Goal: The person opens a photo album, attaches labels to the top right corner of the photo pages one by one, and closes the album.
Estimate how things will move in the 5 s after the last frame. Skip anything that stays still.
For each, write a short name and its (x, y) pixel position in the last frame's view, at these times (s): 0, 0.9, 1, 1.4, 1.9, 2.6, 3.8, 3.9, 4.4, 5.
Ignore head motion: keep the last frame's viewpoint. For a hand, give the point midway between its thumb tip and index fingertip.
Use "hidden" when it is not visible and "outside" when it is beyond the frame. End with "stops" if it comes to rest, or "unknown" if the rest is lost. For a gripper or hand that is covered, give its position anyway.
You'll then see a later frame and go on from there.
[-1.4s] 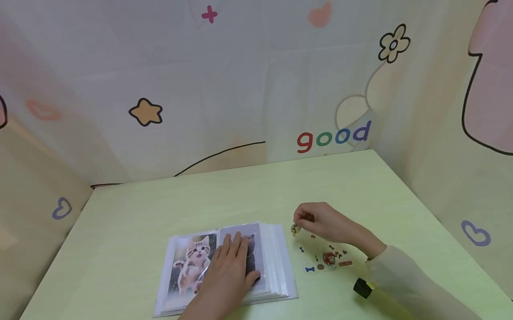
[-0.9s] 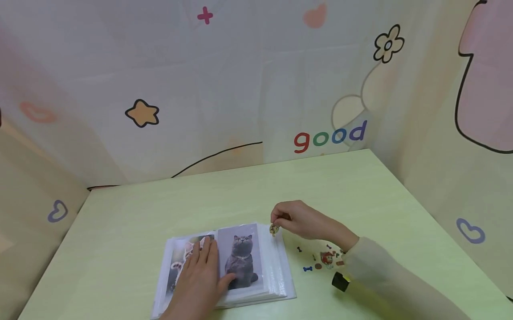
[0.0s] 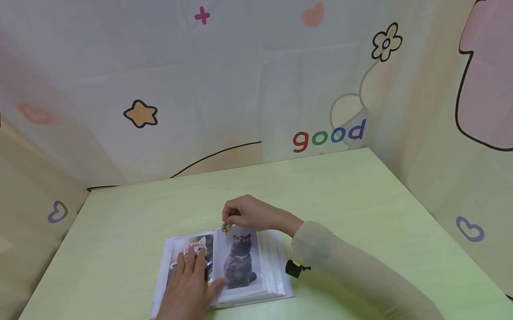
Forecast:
small yellow cartoon sticker: (226, 228) (206, 237) (206, 238) stops
left hand: (219, 255) (222, 262) (222, 262) (225, 263) (222, 266) (224, 270) stops
right hand: (231, 218) (211, 226) (211, 227) (210, 230) (215, 224) (212, 251) (215, 245) (215, 244) (212, 249) (214, 248)

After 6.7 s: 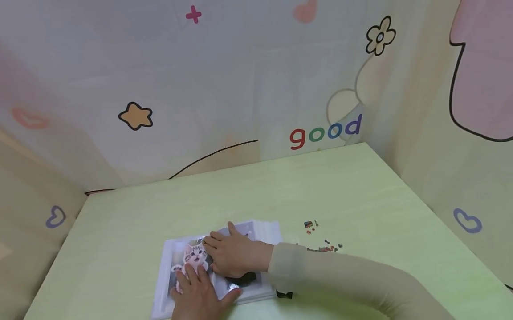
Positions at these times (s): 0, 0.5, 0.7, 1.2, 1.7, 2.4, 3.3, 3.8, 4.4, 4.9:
left hand: (225, 271) (224, 271) (225, 271) (224, 271) (224, 271) (225, 271) (222, 258) (230, 247) (240, 236) (257, 233)
right hand: (213, 249) (213, 242) (214, 249) (213, 244) (213, 244) (214, 238) (230, 223) (248, 216) (275, 215) (295, 222)

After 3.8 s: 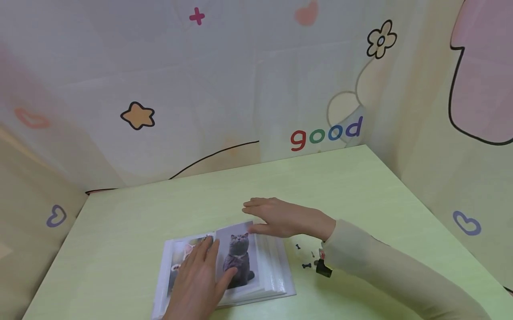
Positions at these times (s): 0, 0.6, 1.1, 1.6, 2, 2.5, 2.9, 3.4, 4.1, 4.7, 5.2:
red and white cartoon sticker: (322, 254) (322, 254) (322, 254) (322, 254) (322, 254) (322, 254) (322, 254) (322, 254) (324, 254) (326, 259) (329, 263)
left hand: (231, 247) (241, 237) (258, 234) (275, 236) (291, 238) (300, 239) stops
right hand: (250, 217) (276, 216) (296, 223) (312, 233) (318, 242) (323, 249) (322, 249) (323, 249) (321, 247) (328, 250) (333, 260)

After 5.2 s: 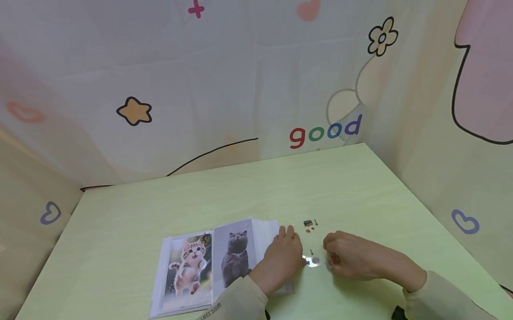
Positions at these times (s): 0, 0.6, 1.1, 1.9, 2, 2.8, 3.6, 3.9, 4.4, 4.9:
red and white cartoon sticker: (329, 261) (335, 265) (336, 262) (337, 264) (337, 263) (317, 251) (294, 241) (292, 241) (270, 232) (251, 228)
left hand: (299, 241) (299, 242) (301, 241) (300, 237) (301, 237) (269, 239) (247, 247) (250, 249) (253, 253) (253, 253)
right hand: (333, 259) (337, 266) (337, 258) (336, 255) (336, 253) (321, 243) (296, 232) (291, 231) (270, 225) (252, 221)

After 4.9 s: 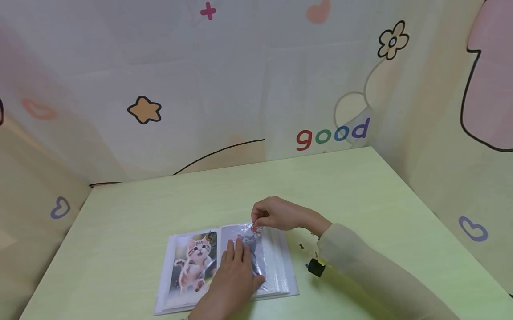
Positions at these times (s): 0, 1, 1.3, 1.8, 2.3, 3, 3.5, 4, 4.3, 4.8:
right hand: (258, 222) (255, 224) (255, 215) (258, 227) (256, 240) (256, 245) (254, 239) (254, 232) (257, 224) (252, 232)

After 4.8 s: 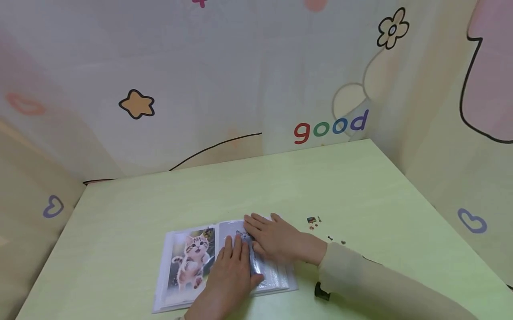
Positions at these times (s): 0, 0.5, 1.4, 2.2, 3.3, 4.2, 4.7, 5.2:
right hand: (250, 227) (254, 227) (252, 241) (253, 234) (257, 225) (256, 228) (254, 229) (254, 238)

